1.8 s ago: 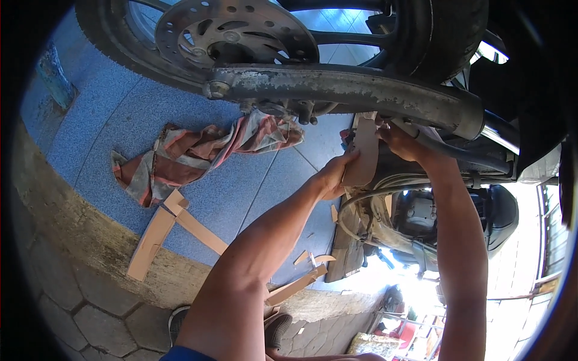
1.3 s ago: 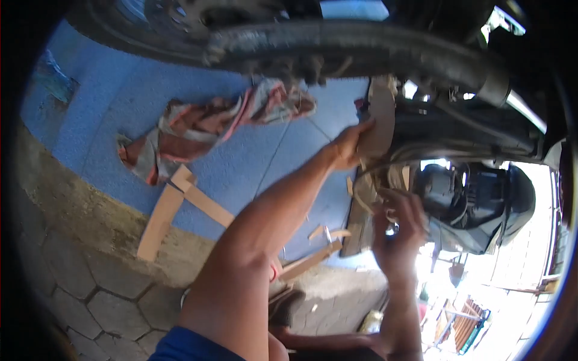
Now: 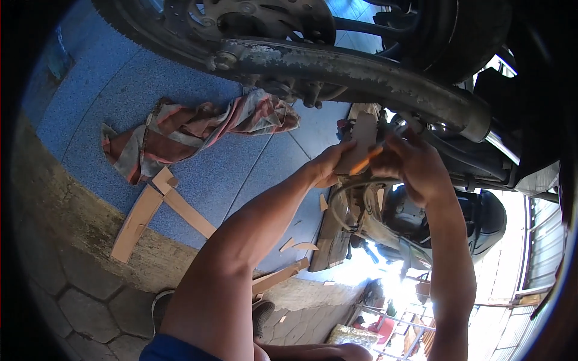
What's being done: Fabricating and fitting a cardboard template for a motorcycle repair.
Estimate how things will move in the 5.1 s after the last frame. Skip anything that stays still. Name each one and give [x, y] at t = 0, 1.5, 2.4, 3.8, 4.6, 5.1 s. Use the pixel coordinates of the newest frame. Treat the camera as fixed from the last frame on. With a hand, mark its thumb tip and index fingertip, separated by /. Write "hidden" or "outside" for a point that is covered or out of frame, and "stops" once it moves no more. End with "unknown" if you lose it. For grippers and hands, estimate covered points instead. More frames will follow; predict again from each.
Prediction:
curved brown cardboard template: [361, 143] [374, 149] [364, 146] [362, 147] hidden hidden
orange pen: [375, 152] [388, 120] [379, 119] hidden hidden hidden
left hand: [357, 141]/[370, 154] [366, 142]/[378, 155] [358, 141]/[370, 154] [358, 142]/[370, 156] [313, 134]/[313, 140] [344, 117]/[333, 118]
right hand: [395, 132]/[386, 138] [379, 109]/[384, 99] [381, 108]/[382, 101] [381, 125]/[379, 116] [341, 115]/[350, 100] [335, 121]/[343, 113]

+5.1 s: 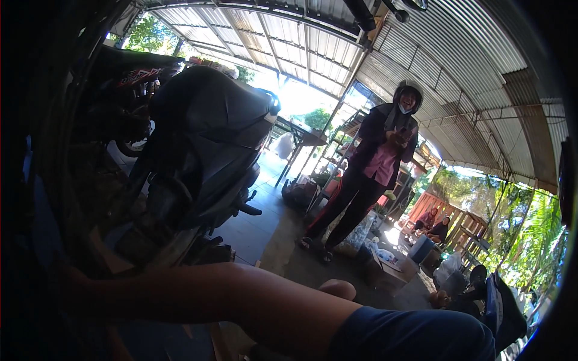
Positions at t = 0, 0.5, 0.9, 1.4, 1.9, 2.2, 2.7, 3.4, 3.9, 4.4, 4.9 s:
orange pen: hidden hidden hidden hidden [69, 296] [56, 288] [46, 266] [57, 279] [66, 288] [79, 310] [83, 313]
left hand: [74, 294]/[78, 300] [80, 284]/[75, 294] [140, 248]/[140, 245] [86, 309]/[92, 291] [83, 291]/[91, 280] [86, 292]/[94, 280] [85, 292]/[95, 280] [85, 293]/[94, 280] [84, 293]/[93, 280] stops
right hand: [76, 309]/[71, 297] outside outside [247, 357]/outside [72, 302]/[63, 294] [58, 294]/[58, 283] [54, 279]/[53, 272] [61, 284]/[59, 273] [61, 292]/[62, 281] [82, 317]/[81, 306] [87, 319]/[87, 308]

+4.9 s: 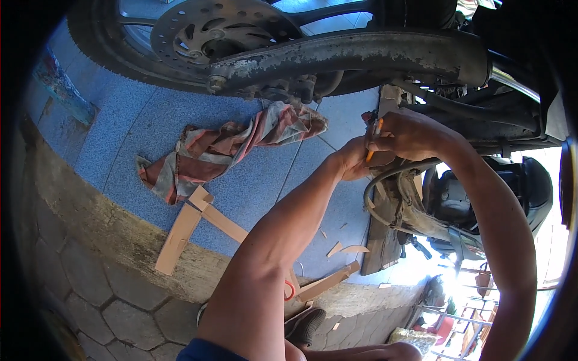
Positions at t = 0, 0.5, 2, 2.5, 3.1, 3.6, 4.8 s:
orange pen: [375, 138] [386, 136] [383, 131] [387, 153] [388, 156] [386, 144] [384, 139]
left hand: [384, 136]/[395, 141] [384, 130]/[397, 140] [388, 129]/[401, 138] [382, 127]/[398, 140] [382, 129]/[384, 116] [387, 127]/[389, 119] [388, 131]/[396, 131]
right hand: [373, 145]/[380, 144] [380, 139]/[389, 138] [378, 134]/[382, 134] [382, 159]/[377, 161] [379, 167]/[376, 164] [377, 146]/[379, 155] [378, 140]/[394, 147]

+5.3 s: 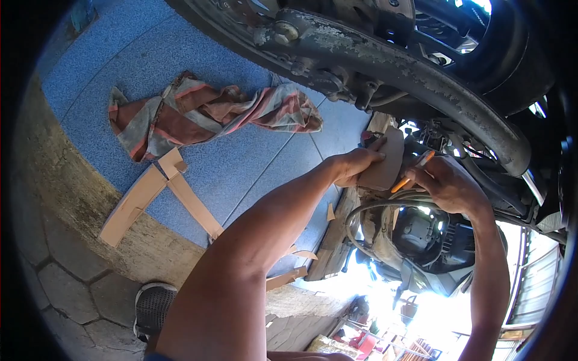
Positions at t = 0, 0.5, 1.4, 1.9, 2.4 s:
curved brown cardboard template: [386, 161] [385, 159] [389, 141] [371, 230] [359, 279]
orange pen: [413, 171] [412, 131] [418, 133] [411, 232] [394, 276]
left hand: [384, 156]/[385, 141] [386, 157]/[382, 141] [368, 131]/[378, 142] [296, 165]/[309, 149] [351, 284]/[347, 264]
right hand: [417, 179]/[411, 173] [409, 138]/[404, 131] [400, 138]/[406, 131] [394, 233]/[405, 232] [385, 282]/[392, 276]

